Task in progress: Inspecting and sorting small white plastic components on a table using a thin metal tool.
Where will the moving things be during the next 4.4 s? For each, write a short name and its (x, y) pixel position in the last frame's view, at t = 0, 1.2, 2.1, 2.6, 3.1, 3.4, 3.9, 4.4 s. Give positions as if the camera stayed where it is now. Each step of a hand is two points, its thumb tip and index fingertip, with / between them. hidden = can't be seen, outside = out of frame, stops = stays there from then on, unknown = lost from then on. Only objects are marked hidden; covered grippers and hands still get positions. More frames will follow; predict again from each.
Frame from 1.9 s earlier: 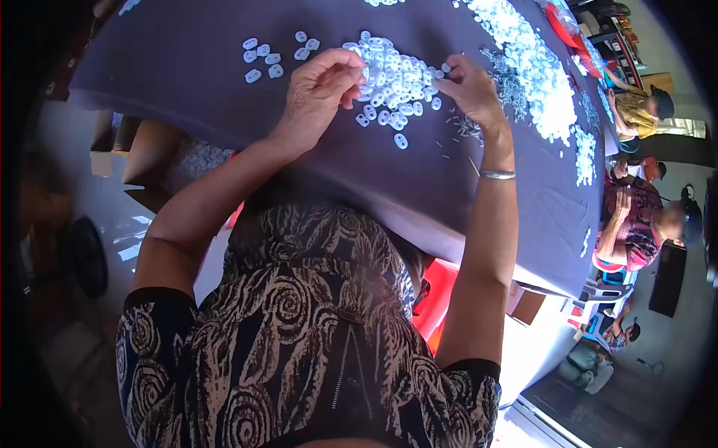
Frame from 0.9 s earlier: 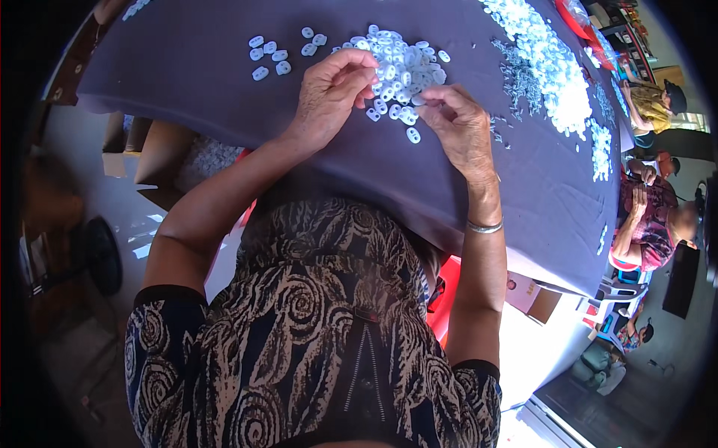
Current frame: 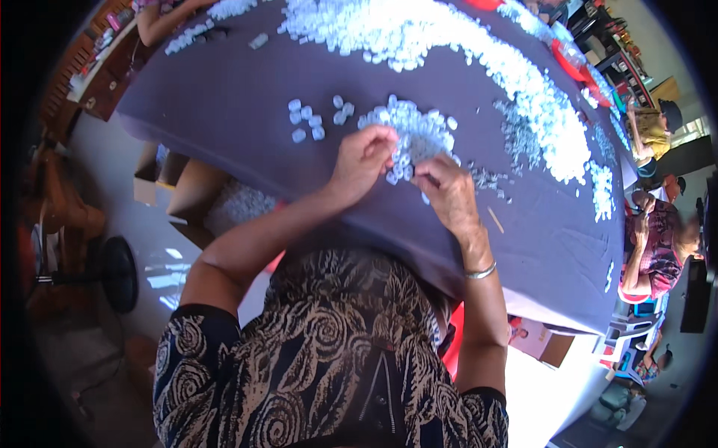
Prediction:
left hand: (392, 144)/(397, 142) (414, 173)/(418, 162) (431, 197)/(428, 197) (428, 208)/(434, 201) (425, 212)/(430, 203) (421, 202)/(431, 191) (422, 201)/(433, 192) (423, 200)/(435, 184)
right hand: (418, 180)/(423, 173) (425, 171)/(423, 164) (433, 205)/(436, 204) (443, 205)/(439, 207) (439, 206)/(437, 208) (437, 200)/(433, 206) (433, 202)/(428, 202) (434, 201)/(430, 200)

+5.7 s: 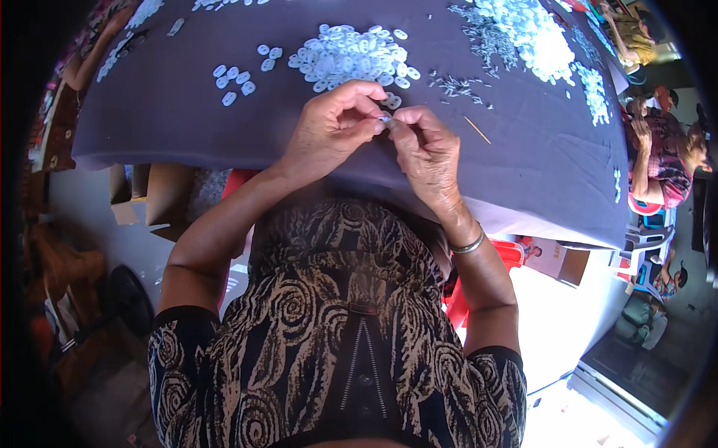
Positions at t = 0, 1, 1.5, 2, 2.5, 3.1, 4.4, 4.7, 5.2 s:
small white two-hole plastic insert: (385, 118) (380, 110) (386, 112) (385, 112) (386, 111) (380, 113) (381, 109) (380, 105) (374, 95)
white oval plastic shell: hidden (421, 95) (389, 98) (388, 99) (389, 99) (388, 106) hidden hidden hidden
left hand: (380, 125)/(388, 95) (380, 115)/(381, 84) (380, 114)/(380, 83) (380, 113)/(379, 81) (380, 112)/(378, 81) (377, 113)/(372, 88) (377, 111)/(365, 92) (376, 109)/(369, 85) (366, 97)/(368, 72)
right hand: (394, 123)/(393, 124) (426, 91)/(425, 93) (390, 97)/(389, 86) (390, 97)/(391, 86) (391, 97)/(394, 86) (385, 100)/(388, 88) (397, 105)/(395, 99) (390, 109)/(385, 107) (401, 94)/(398, 92)

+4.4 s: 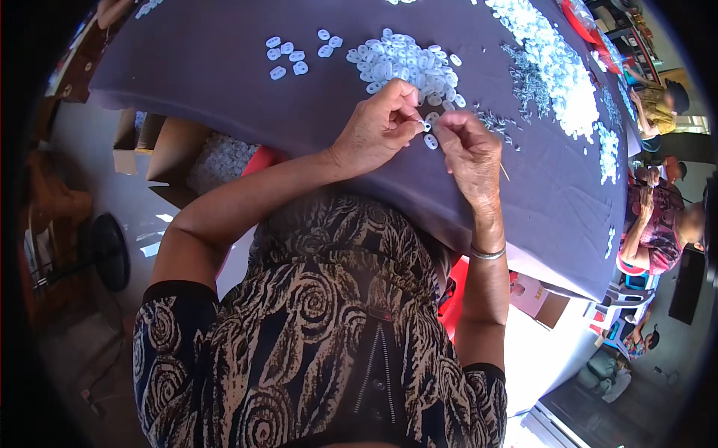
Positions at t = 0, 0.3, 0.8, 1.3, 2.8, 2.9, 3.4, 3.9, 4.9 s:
small white two-hole plastic insert: (425, 127) (425, 122) (422, 111) (393, 76) (395, 74) (396, 75) (394, 74) (430, 132) (428, 133)
white oval plastic shell: (431, 141) (431, 141) (431, 141) (432, 142) (447, 130) (447, 130) (444, 131) (451, 119) (437, 118)
left hand: (421, 127)/(415, 106) (421, 125)/(421, 100) (415, 111)/(422, 88) (392, 78)/(393, 62) (394, 76)/(397, 61) (394, 77)/(398, 61) (394, 79)/(399, 62) (424, 130)/(433, 110) (421, 130)/(429, 108)
right hand: (440, 126)/(440, 121) (432, 128)/(428, 125) (447, 117)/(444, 115) (440, 141)/(443, 134) (461, 119)/(463, 113) (463, 124)/(465, 118) (449, 135)/(453, 126) (455, 120)/(452, 114) (442, 120)/(444, 113)

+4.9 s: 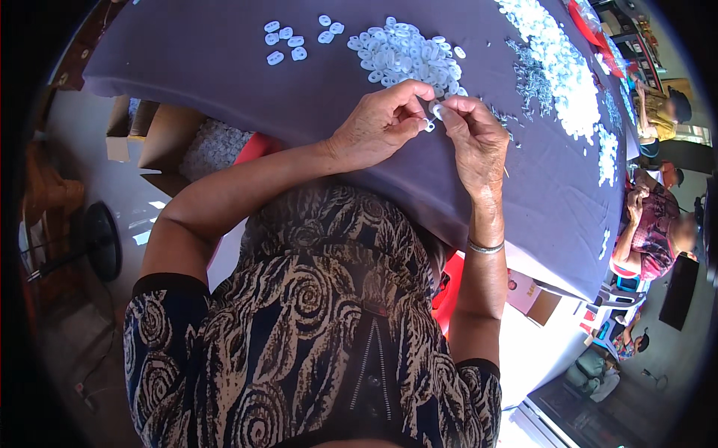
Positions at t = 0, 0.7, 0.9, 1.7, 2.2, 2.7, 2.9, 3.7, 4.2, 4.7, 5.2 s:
white oval plastic shell: (439, 111) (431, 116) (427, 118) (432, 120) (431, 124) (426, 130) (427, 128) (429, 117) (431, 109) (322, 19) hidden
left hand: (421, 123)/(430, 100) (421, 124)/(430, 101) (419, 124)/(429, 98) (424, 121)/(432, 99) (429, 122)/(436, 105) (425, 121)/(443, 112) (424, 118)/(441, 108) (433, 96)/(438, 119) (436, 114)/(435, 101) (325, 13)/(321, 11) (318, 18)/(325, 7)
right hand: (443, 113)/(446, 106) (440, 114)/(439, 107) (435, 118)/(433, 111) (428, 130)/(434, 109) (414, 136)/(429, 108) (406, 133)/(430, 124) (408, 131)/(427, 122) (397, 137)/(405, 123) (415, 115)/(430, 109) (412, 122)/(420, 124) (410, 122)/(421, 125)

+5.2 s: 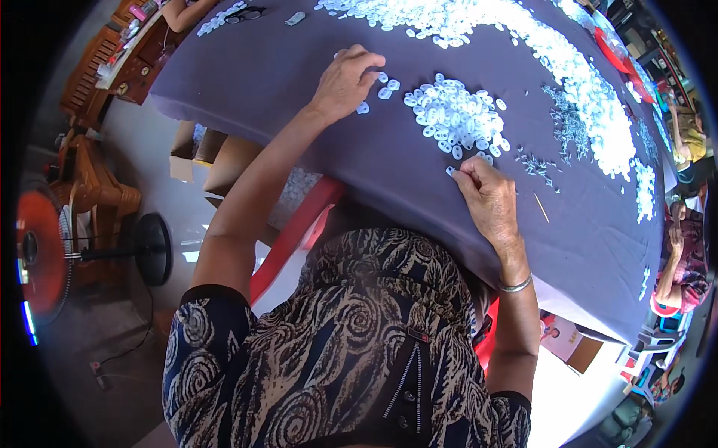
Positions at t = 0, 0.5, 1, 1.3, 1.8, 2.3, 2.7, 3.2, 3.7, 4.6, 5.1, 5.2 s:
small white two-hole plastic insert: (451, 171) (451, 171) (451, 171) (451, 171) (451, 171) (451, 171) (448, 168) (461, 157) (471, 162) (463, 163) stops
small bunch of white oval plastic pieces: (374, 93) (371, 95) (356, 87) (344, 82) (302, 68) (312, 65) stops
left hand: (376, 74)/(380, 63) (381, 73)/(379, 69) (408, 83)/(411, 66) (380, 82)/(384, 76) (343, 53)/(344, 49) (435, 111)/(438, 98) (438, 99)/(441, 87) (456, 152)/(465, 140) (462, 162)/(469, 141) (458, 163)/(465, 145) stops
right hand: (459, 172)/(469, 175) (463, 171)/(473, 174) (463, 173)/(472, 176) (462, 173)/(470, 176) (499, 153)/(500, 158) (502, 159)/(502, 157) (454, 169)/(461, 162) (465, 169)/(470, 166) (481, 162)/(481, 159) (480, 166)/(480, 164) (517, 177)/(520, 175) (510, 179)/(515, 176)

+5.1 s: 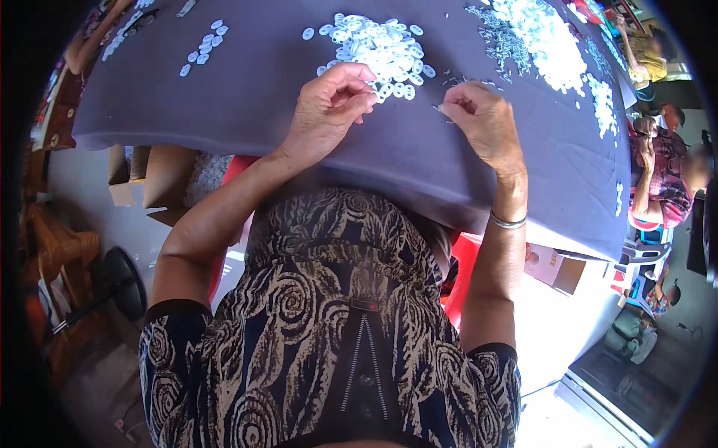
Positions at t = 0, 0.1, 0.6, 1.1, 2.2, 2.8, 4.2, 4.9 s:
small white two-hole plastic insert: (378, 96) (380, 98) (387, 100) (392, 104) (384, 102) (387, 104) (394, 115) (392, 116)
white oval plastic shell: hidden hidden (412, 96) (397, 93) (390, 97) (419, 78) hidden hidden
left hand: (372, 99)/(376, 81) (373, 100)/(376, 80) (382, 102)/(383, 82) (384, 105)/(388, 85) (377, 105)/(379, 84) (380, 104)/(377, 85) (386, 114)/(386, 92) (384, 117)/(384, 88)
right hand: (449, 104)/(452, 101) (442, 107)/(447, 102) (415, 96)/(414, 95) (401, 92)/(397, 89) (391, 92)/(390, 94) (422, 83)/(413, 82) (415, 100)/(414, 92) (406, 98)/(403, 95)

